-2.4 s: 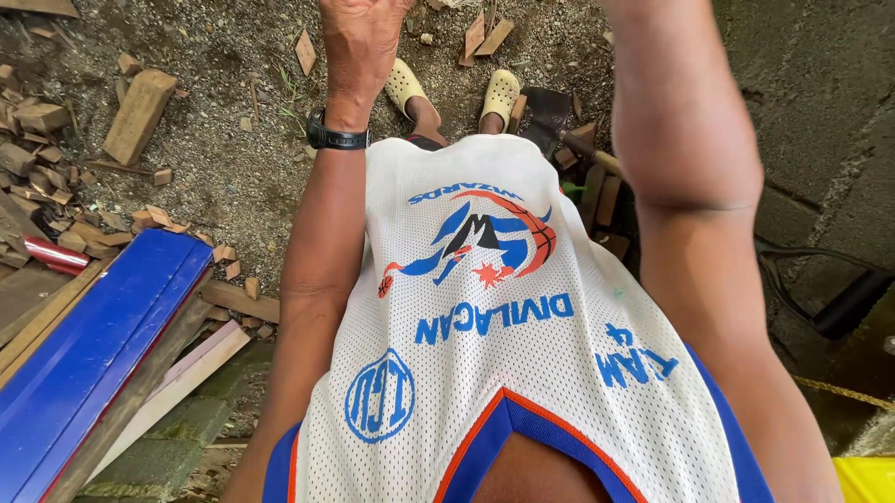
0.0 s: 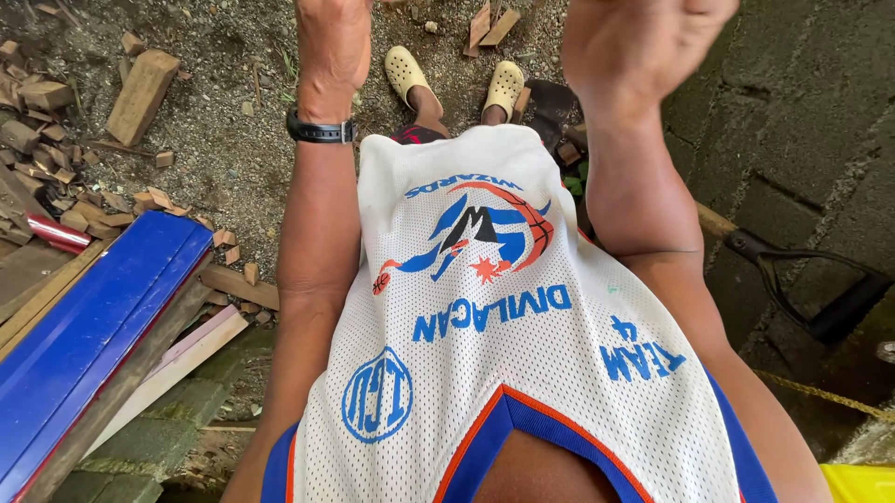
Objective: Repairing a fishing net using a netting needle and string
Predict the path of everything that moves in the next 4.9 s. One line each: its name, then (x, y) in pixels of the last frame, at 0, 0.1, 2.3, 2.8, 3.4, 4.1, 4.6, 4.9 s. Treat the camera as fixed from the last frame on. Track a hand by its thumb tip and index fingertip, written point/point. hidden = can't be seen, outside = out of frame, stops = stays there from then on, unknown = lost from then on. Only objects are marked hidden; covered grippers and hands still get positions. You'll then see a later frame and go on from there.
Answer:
gray netting needle: hidden hidden (647, 71) (637, 111) (644, 86) (431, 295) (250, 262) (203, 285)
thin white string: hidden hidden hidden hidden hidden (361, 190) (270, 125) (261, 125)

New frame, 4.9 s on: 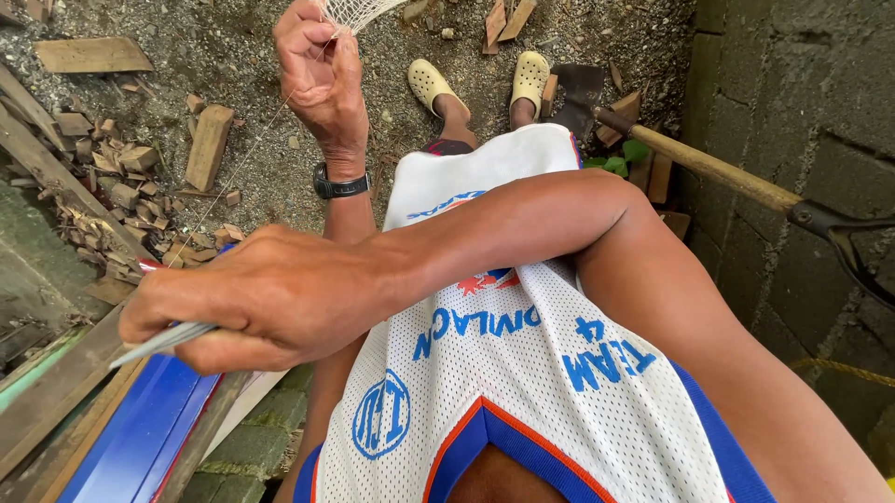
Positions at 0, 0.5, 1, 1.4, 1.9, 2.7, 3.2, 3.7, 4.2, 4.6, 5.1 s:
gray netting needle: (171, 338) (163, 344) (146, 352) (152, 322) (381, 116) (332, 347) hidden hidden hidden outside (271, 25)
white fishing net: (361, 11) (393, 4) (385, 5) (387, 4) (357, 11) hidden hidden hidden outside outside outside
thin white string: (227, 184) (258, 177) (265, 146) (269, 139) hidden hidden (311, 184) (304, 177) (268, 235) hidden hidden
left hand: (346, 38)/(331, 34) (375, 38)/(373, 36) (357, 30)/(358, 21) (373, 34)/(362, 22) (320, 19)/(328, 12) outside outside outside outside (241, 6)/(248, 11) (251, 7)/(254, 11)
right hand: (183, 353)/(138, 331) (188, 355)/(161, 330) (180, 363)/(159, 337) (182, 329)/(179, 304) (398, 129)/(373, 112) (376, 341)/(341, 334) (273, 482)/(216, 487) (320, 484)/(243, 494) outside (353, 14)/outside (276, 43)/(273, 28)

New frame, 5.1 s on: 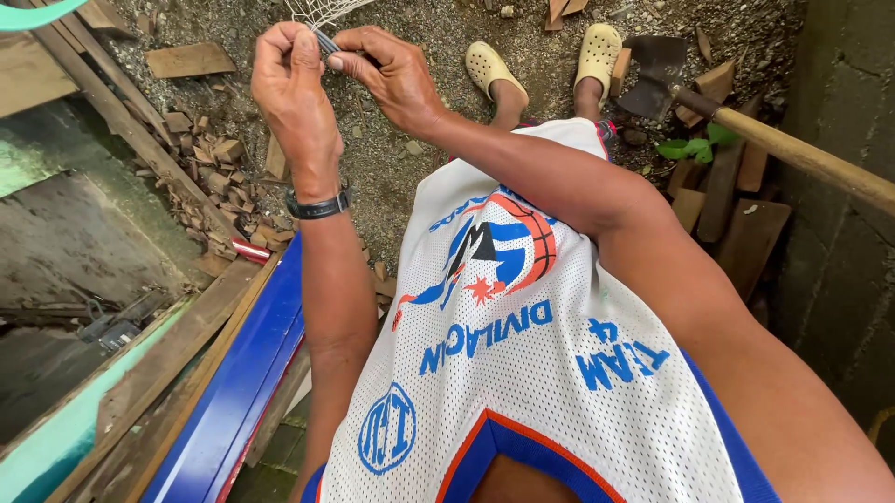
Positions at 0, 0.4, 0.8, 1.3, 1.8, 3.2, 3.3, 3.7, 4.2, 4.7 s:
gray netting needle: (326, 43) outside outside outside outside outside outside outside outside (590, 37)
white fishing net: (324, 10) outside outside outside outside outside outside outside outside outside
left hand: (305, 34)/(309, 36) (323, 12)/(329, 13) outside outside outside outside outside outside outside outside
right hand: (330, 60)/(328, 46) (337, 22)/(335, 5) (370, 8)/outside outside (460, 12)/outside (436, 10)/outside (440, 7)/outside outside outside (581, 59)/(581, 24)

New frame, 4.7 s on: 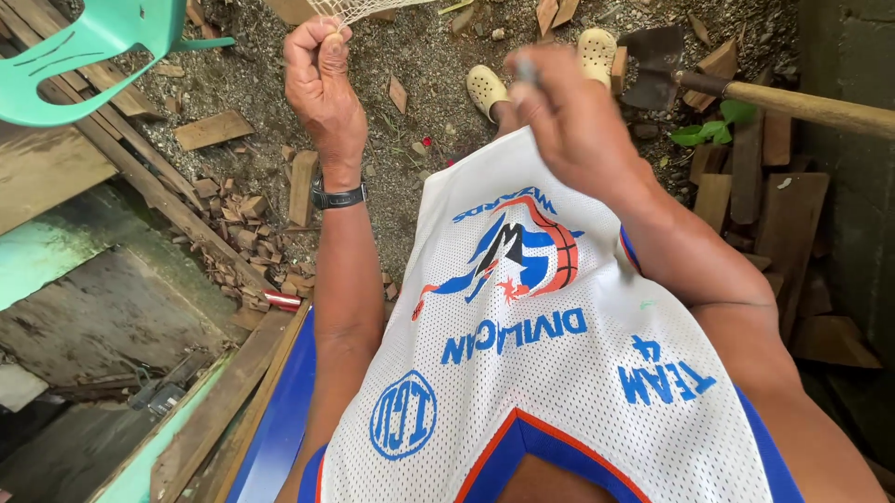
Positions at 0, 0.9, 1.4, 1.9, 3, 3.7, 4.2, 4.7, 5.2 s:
gray netting needle: (524, 71) (349, 332) (347, 360) (299, 421) (237, 422) (350, 203) (273, 384) (289, 389) (277, 403)
white fishing net: (358, 8) (397, 22) (412, 21) (427, 6) (375, 19) (367, 13) (361, 9) (335, 18) (332, 22)
thin white string: hidden (355, 188) (363, 194) (331, 240) (294, 226) (296, 179) (297, 214) (288, 236) (274, 227)
left hand: (329, 42)/(333, 29) (372, 59)/(377, 49) (401, 53)/(395, 40) (402, 47)/(401, 39) (363, 63)/(339, 54) (300, 69)/(309, 68) (340, 47)/(318, 30) (305, 46)/(299, 53) (320, 85)/(307, 78)
right hand: (519, 92)/(514, 61) (368, 327)/(345, 325) (367, 347)/(352, 345) (318, 401)/(326, 394) (265, 409)/(276, 391) (365, 221)/(316, 189) (314, 381)/(278, 376) (328, 390)/(268, 379) (326, 411)/(247, 367)

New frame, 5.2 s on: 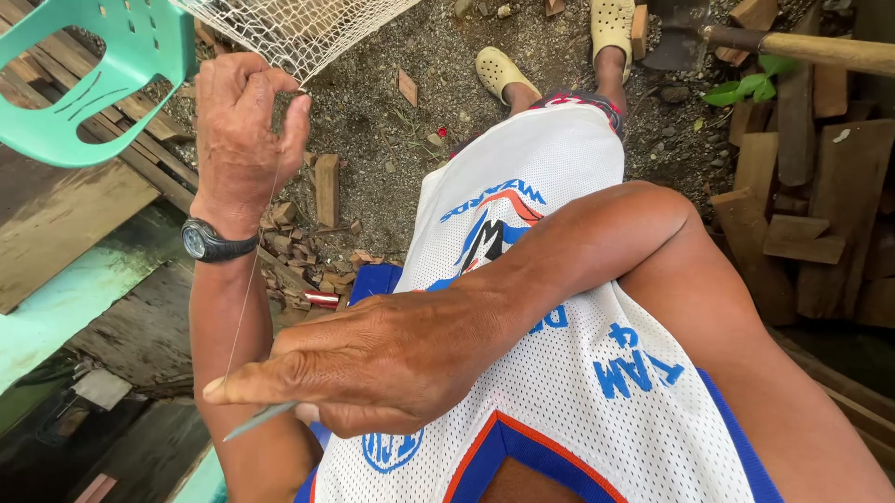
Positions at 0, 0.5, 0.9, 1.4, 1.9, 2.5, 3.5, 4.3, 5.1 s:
gray netting needle: (262, 418) (336, 66) (329, 94) (319, 88) (294, 40) (450, 15) (285, 291) (295, 326) (322, 180)
white fishing net: (301, 28) (284, 34) (291, 40) (289, 39) (272, 22) (308, 17) (333, 26) (339, 66) (311, 74)
thin white string: (259, 245) hidden hidden hidden hidden hidden (297, 206) (306, 239) hidden
left hand: (299, 94)/(284, 89) (281, 91)/(291, 97) (287, 92)/(294, 93) (288, 91)/(295, 90) (294, 68)/(297, 59) (280, 57)/(283, 62) (307, 103)/(298, 93) (333, 115)/(320, 112) (303, 138)/(295, 134)
right hand: (314, 421)/(227, 387) (357, 77)/(334, 54) (343, 104)/(333, 85) (341, 100)/(336, 71) (303, 54)/(296, 41) (435, 38)/(435, 34) (314, 296)/(315, 290) (328, 328)/(318, 323) (332, 186)/(307, 180)

